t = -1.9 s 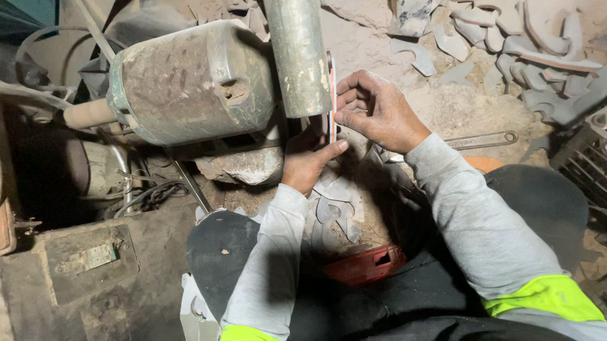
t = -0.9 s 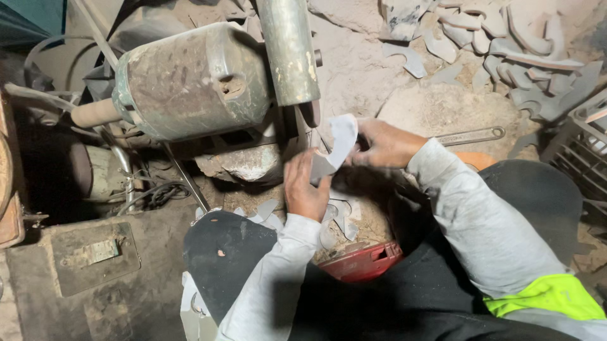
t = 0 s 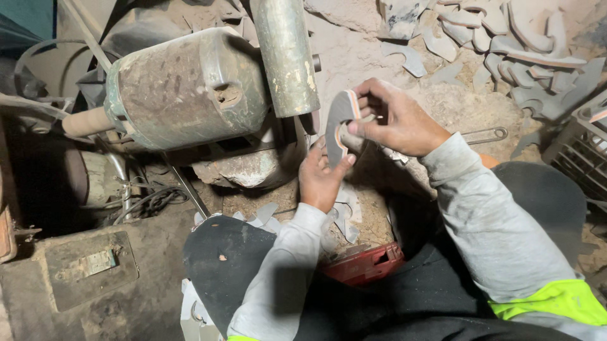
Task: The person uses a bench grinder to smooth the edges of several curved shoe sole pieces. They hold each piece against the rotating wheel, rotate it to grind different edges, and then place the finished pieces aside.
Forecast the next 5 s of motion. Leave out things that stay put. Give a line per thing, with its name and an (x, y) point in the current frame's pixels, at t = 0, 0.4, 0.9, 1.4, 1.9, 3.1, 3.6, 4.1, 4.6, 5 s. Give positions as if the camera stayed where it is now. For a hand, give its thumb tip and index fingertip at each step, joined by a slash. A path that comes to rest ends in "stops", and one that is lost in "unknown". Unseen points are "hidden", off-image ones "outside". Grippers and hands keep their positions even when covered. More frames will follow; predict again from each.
curved grey shoe sole piece: (337, 125) (325, 113) (331, 130) (327, 129) (334, 150) (329, 137) (328, 142) (330, 144) (331, 149) (332, 113)
left hand: (352, 161)/(331, 136) (337, 152)/(331, 128) (340, 164)/(331, 142) (334, 149)/(329, 124) (344, 179)/(331, 159) (340, 160)/(333, 134) (336, 169)/(317, 151) (345, 175)/(337, 155) (324, 175)/(304, 151) (345, 152)/(335, 128)
right hand: (351, 127)/(352, 103) (331, 121)/(332, 105) (329, 137)/(335, 119) (330, 118)/(332, 103) (336, 154)/(341, 138) (330, 127)/(332, 115) (340, 145)/(338, 131) (331, 146)/(333, 124) (363, 164)/(348, 142) (335, 126)/(338, 110)

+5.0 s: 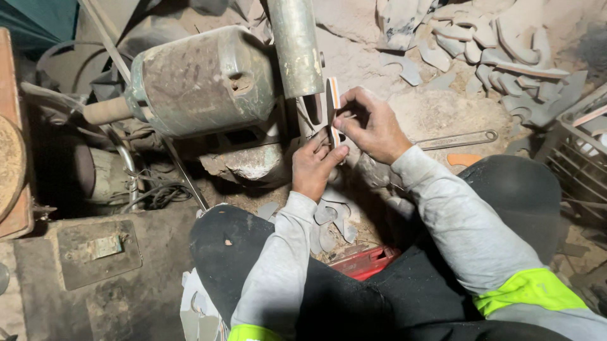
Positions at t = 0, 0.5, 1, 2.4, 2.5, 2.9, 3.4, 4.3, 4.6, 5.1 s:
curved grey shoe sole piece: (333, 112) (331, 122) (331, 124) (320, 165) (322, 164) (328, 149) (324, 158) hidden hidden hidden
curved grey shoe sole piece: hidden hidden hidden hidden hidden hidden hidden (316, 186) (320, 181) (345, 142)
left hand: (345, 149)/(335, 127) (341, 146)/(339, 126) (341, 149)/(337, 127) (317, 191)/(294, 177) (317, 190)/(296, 177) (342, 183)/(320, 159) (336, 187)/(316, 165) (192, 232)/(172, 225) (203, 217)/(182, 206) (350, 161)/(349, 151)
right hand: (336, 124)/(339, 109) (335, 118)/(338, 103) (334, 122)/(338, 108) (341, 175)/(332, 164) (340, 174)/(330, 166) (336, 152)/(337, 138) (346, 157)/(337, 144) (325, 189)/(326, 185) (320, 179)/(321, 172) (347, 115)/(354, 121)

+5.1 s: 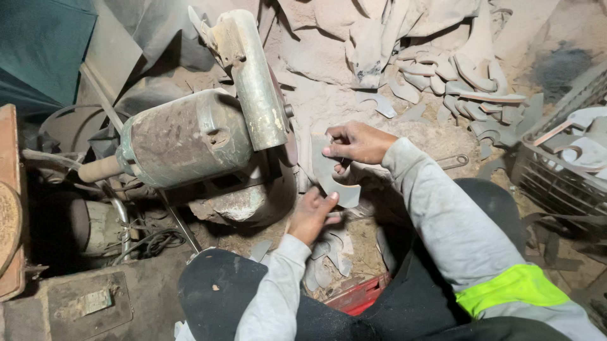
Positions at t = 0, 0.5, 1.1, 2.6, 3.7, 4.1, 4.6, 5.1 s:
curved grey shoe sole piece: (327, 176) (319, 166) (317, 162) (319, 169) (325, 165) (320, 160) (326, 181) (322, 164)
left hand: (334, 194)/(334, 184) (336, 181)/(348, 183) (329, 174)/(344, 176) (334, 185)/(348, 185) (326, 189)/(336, 191) (317, 179)/(329, 181) (330, 211)/(332, 207) (374, 185)/(382, 194)
right hand: (325, 152)/(333, 156) (309, 144)/(314, 143) (307, 135)/(313, 135) (307, 142)/(318, 140) (313, 144)/(316, 146) (307, 135)/(317, 136) (318, 161)/(329, 162) (314, 150)/(324, 154)

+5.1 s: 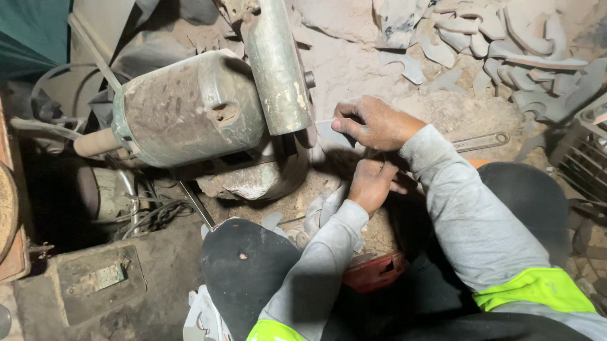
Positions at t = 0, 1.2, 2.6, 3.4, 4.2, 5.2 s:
curved grey shoe sole piece: (340, 138) (342, 132) (338, 130) (337, 131) (358, 138) (355, 149)
left hand: (396, 163)/(403, 173) (337, 166)/(333, 153) (395, 155)/(402, 156) (346, 161)/(344, 154) (353, 163)/(355, 157) (365, 177)/(358, 180)
right hand: (333, 124)/(344, 128) (345, 117)/(339, 109) (335, 122)/(345, 123) (339, 118)/(342, 112) (349, 120)/(352, 118) (354, 137)/(350, 122)

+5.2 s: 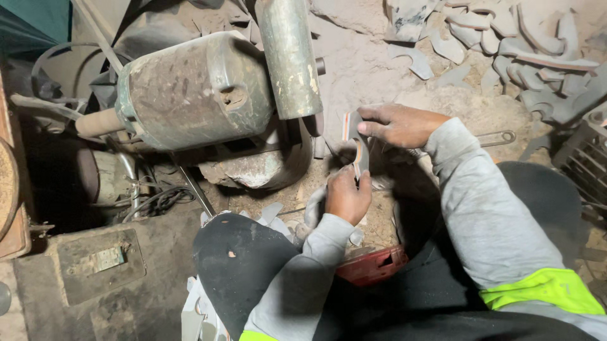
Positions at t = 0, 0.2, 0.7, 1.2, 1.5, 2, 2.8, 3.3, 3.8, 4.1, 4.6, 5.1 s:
curved grey shoe sole piece: (359, 142) (362, 141) (347, 117) (357, 85) (352, 86) (335, 109) (332, 109) (339, 116) (330, 99) (331, 107) (361, 137) (348, 122)
left hand: (368, 171)/(361, 173) (366, 167)/(359, 159) (394, 153)/(390, 146) (423, 81)/(433, 70) (412, 110)/(417, 109) (361, 150)/(360, 155) (369, 145)/(361, 158) (370, 147)/(376, 152) (349, 123)/(355, 128) (352, 134)/(361, 137) (407, 156)/(409, 152) (356, 162)/(359, 159)
right hand: (359, 129)/(356, 114) (358, 119)/(360, 108) (346, 111)/(358, 115) (350, 110)/(356, 101) (350, 109)/(355, 99) (338, 101)/(347, 101) (335, 101)/(343, 96) (340, 115)/(346, 117) (328, 85)/(336, 91) (330, 98)/(338, 102) (364, 134)/(370, 140) (354, 113)/(358, 125)

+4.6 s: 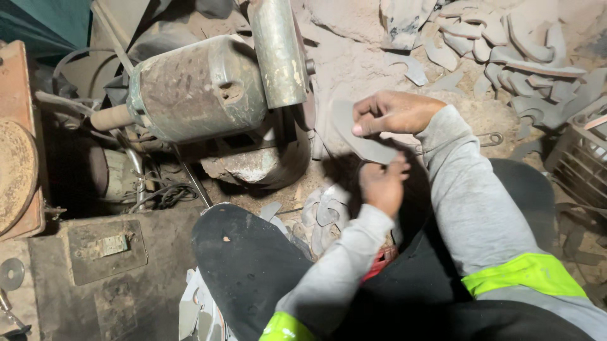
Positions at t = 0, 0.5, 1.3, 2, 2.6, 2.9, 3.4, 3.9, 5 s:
curved grey shoe sole piece: (355, 137) (343, 123) (328, 108) (323, 108) (323, 117) (327, 141) (322, 122) (334, 133) (331, 143)
left hand: (400, 156)/(402, 153) (351, 162)/(354, 159) (342, 145)/(334, 128) (334, 137)/(329, 137) (336, 150)/(330, 137) (345, 176)/(330, 156) (337, 162)/(330, 141) (338, 171)/(323, 144) (349, 182)/(340, 158)
right hand: (355, 132)/(362, 139) (347, 114)/(353, 126) (334, 119)/(333, 104) (327, 115)/(328, 99) (328, 127)/(329, 111) (333, 155)/(336, 135) (326, 132)/(328, 114) (342, 149)/(340, 129) (337, 153)/(339, 136)

